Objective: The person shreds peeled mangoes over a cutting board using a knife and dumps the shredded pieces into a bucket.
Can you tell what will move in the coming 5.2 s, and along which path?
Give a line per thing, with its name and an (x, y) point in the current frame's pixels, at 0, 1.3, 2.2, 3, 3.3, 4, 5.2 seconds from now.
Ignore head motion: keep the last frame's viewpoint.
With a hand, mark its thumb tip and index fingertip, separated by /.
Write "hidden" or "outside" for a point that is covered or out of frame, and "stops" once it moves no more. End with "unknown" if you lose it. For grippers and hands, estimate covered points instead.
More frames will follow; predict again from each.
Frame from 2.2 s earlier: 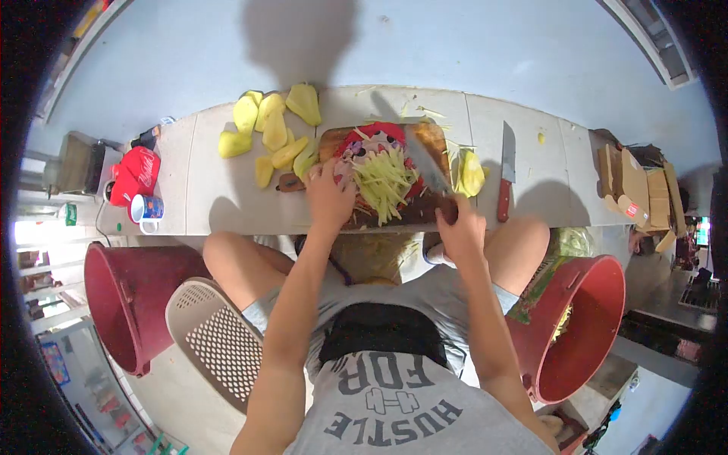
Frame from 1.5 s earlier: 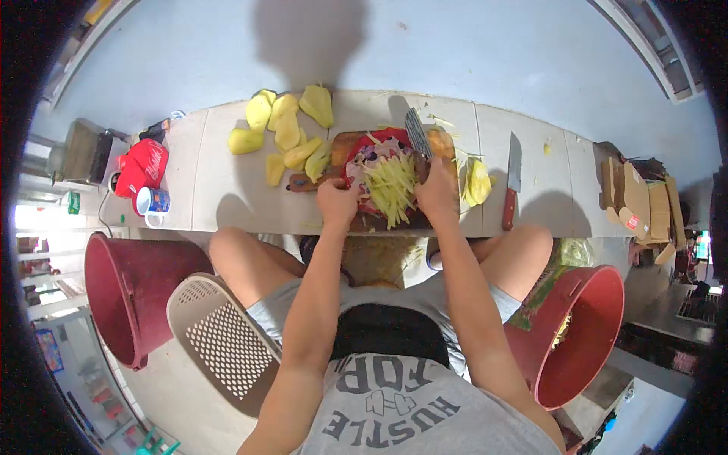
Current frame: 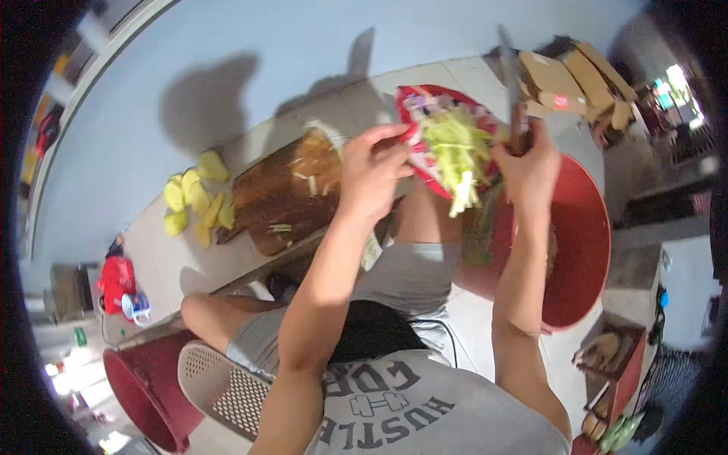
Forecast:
multi-blade knife with dark wooden handle: (513, 91) (537, 162) (281, 188) (293, 199) (295, 207) (294, 210) (288, 205)
red Minnie Mouse cloth mat: (446, 134) (336, 178) (288, 189) stops
peeled mango piece: (174, 195) (174, 195) (174, 195) (173, 182) (252, 189) (279, 205) (285, 201)
left hand: (408, 145)/(408, 129) (315, 148)/(325, 124) (206, 228)/(204, 224) (185, 182)/(166, 180) (260, 199)/(240, 180) (282, 217)/(275, 206) (282, 217)/(276, 207)
right hand: (503, 141)/(519, 127) (527, 200)/(536, 195) (296, 209)/(304, 196) (304, 218)/(313, 206) (302, 223)/(308, 205) (307, 231)/(319, 224) (304, 229)/(315, 221)

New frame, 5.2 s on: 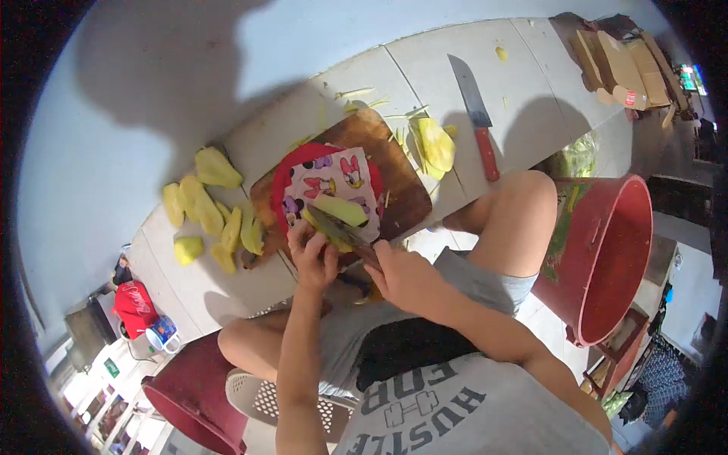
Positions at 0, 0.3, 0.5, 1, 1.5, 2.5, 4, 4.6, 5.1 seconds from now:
multi-blade knife with dark wooden handle: (345, 237) (355, 260) (343, 237) (343, 246) (345, 258) (343, 251) (415, 225) (372, 230) (375, 229)
peeled mango piece: (333, 220) (334, 219) (335, 218) (336, 221) (336, 218) (335, 218) (350, 225) (332, 231) (333, 229)
left hand: (333, 245)/(325, 235) (334, 246)/(325, 230) (331, 246)/(324, 233) (331, 245)/(323, 233) (331, 244)/(322, 230) (334, 244)/(319, 226) (368, 229)/(355, 200) (332, 259)/(306, 237) (321, 251)/(312, 238)
right hand: (372, 272)/(386, 261) (382, 297)/(401, 285) (364, 268)/(378, 258) (367, 274)/(381, 262) (379, 297)/(395, 284) (368, 285)/(384, 271) (429, 258)/(434, 238) (383, 249)/(399, 237) (384, 248)/(399, 235)

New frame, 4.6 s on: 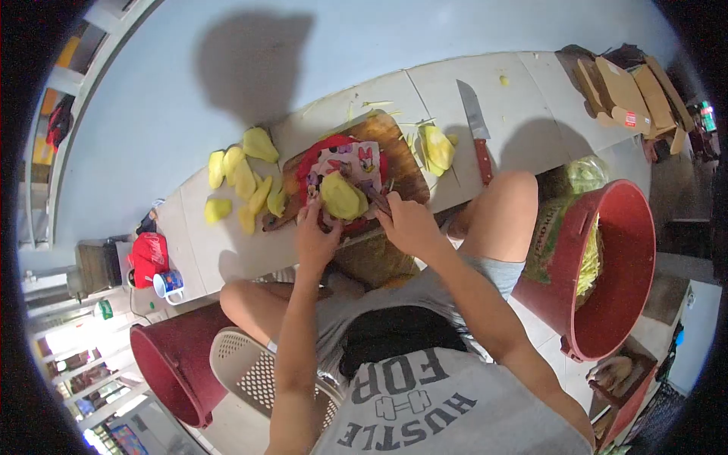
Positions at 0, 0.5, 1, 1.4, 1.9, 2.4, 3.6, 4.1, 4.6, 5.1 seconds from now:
multi-blade knife with dark wooden handle: (373, 197) (377, 199) (368, 201) (364, 192) (341, 189) (341, 194) (355, 201) (354, 201) (352, 205) (349, 206)
left hand: (338, 222)/(321, 199) (330, 215)/(325, 201) (341, 214)/(341, 201) (348, 209)/(344, 196) (343, 212)/(346, 199) (344, 212)/(343, 205) (342, 217)/(345, 204) (341, 218)/(343, 206) (341, 221)/(342, 203) (340, 215)/(344, 199)
right hand: (380, 213)/(395, 207) (382, 215)/(397, 208) (375, 216)/(391, 208) (376, 211)/(392, 203) (364, 213)/(376, 202) (373, 211)/(378, 202) (371, 216)/(381, 202) (372, 216)/(381, 204) (371, 222)/(382, 210) (366, 225)/(378, 213)

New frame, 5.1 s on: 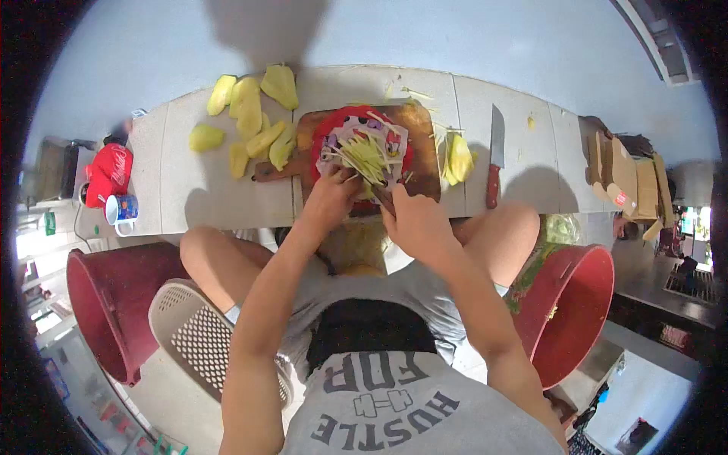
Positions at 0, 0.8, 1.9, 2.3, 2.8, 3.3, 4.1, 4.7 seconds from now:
multi-blade knife with dark wooden handle: (374, 185) (374, 186) (370, 193) (368, 193) (363, 196) (361, 196) (364, 204) (363, 204)
left hand: (354, 190)/(365, 176) (350, 198)/(359, 182) (352, 202)/(357, 187) (351, 204)/(356, 188) (351, 202)/(355, 193) (348, 206)/(353, 196) (343, 208)/(348, 198) (341, 206)/(347, 197)
right hand: (387, 211)/(402, 202) (388, 213)/(403, 207) (381, 220)/(398, 213) (381, 222)/(395, 212) (377, 225)/(393, 218) (373, 225)/(390, 217) (372, 229)/(390, 221) (375, 233)/(391, 226)

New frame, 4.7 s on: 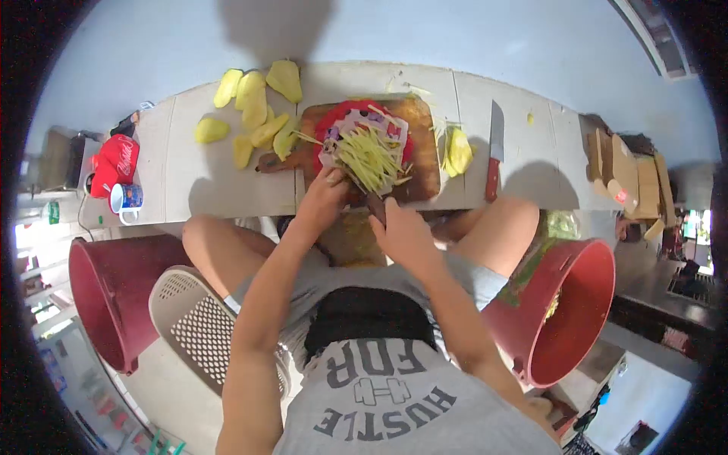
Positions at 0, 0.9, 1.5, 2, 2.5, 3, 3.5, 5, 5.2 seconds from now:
multi-blade knife with dark wooden handle: (363, 191) (391, 189) (415, 141) (396, 132) (406, 91) (372, 74) (382, 85) (647, 266) (631, 293)
red Minnie Mouse cloth mat: (364, 146) (364, 146) (358, 146) (358, 148) (361, 149) (360, 147) (357, 147) (589, 261) (554, 295)
peeled mango piece: (370, 157) (381, 151) (371, 158) (364, 160) (366, 158) (365, 158) (364, 157) (631, 322) (620, 350)
left hand: (342, 194)/(347, 185) (351, 182)/(369, 158) (330, 175)/(318, 163) (330, 163)/(326, 168) (310, 139)/(298, 146) (323, 126)/(313, 123) (330, 165)/(319, 165) (607, 284)/(606, 279) (582, 295)/(581, 292)
right hand: (374, 219)/(390, 213) (403, 221)/(400, 203) (411, 188)/(425, 167) (404, 175)/(410, 153) (399, 132)/(413, 116) (385, 116)/(392, 98) (395, 125)/(400, 112) (626, 280)/(637, 278) (614, 300)/(622, 300)

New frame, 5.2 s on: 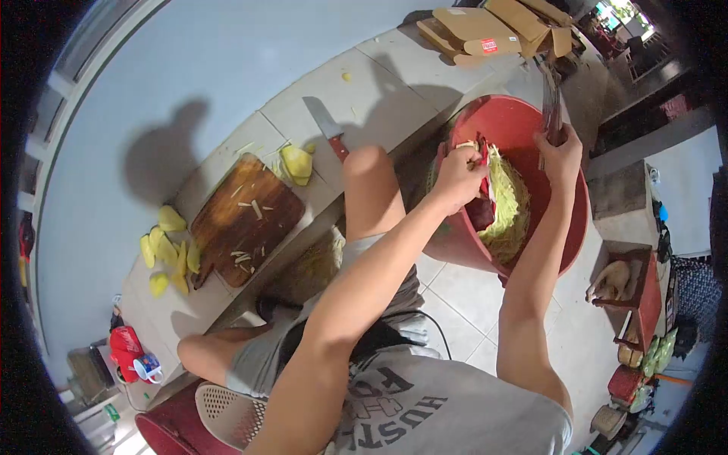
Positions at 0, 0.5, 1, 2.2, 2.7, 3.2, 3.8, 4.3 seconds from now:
multi-blade knife with dark wooden handle: (552, 108) (530, 109) (420, 89) (237, 225) (238, 219) (245, 218) (249, 235) (238, 231)
red Minnie Mouse cloth mat: (483, 188) (442, 132) (218, 188) (249, 221) stops
peeled mango piece: (171, 218) (171, 218) (171, 218) (171, 218) (169, 215) (186, 220) (231, 231) (228, 221)
left hand: (487, 165)/(485, 163) (415, 133)/(419, 124) (172, 199)/(174, 193) (160, 239)/(148, 246) (177, 212)/(162, 220) (197, 227)/(171, 215) (234, 244)/(224, 237) (228, 231)/(223, 224)
right hand: (539, 133)/(551, 124) (523, 134)/(532, 126) (434, 121)/(436, 103) (249, 239)/(258, 227) (252, 233)/(261, 220) (258, 234)/(266, 219) (261, 250)/(269, 235) (259, 254)/(267, 240)

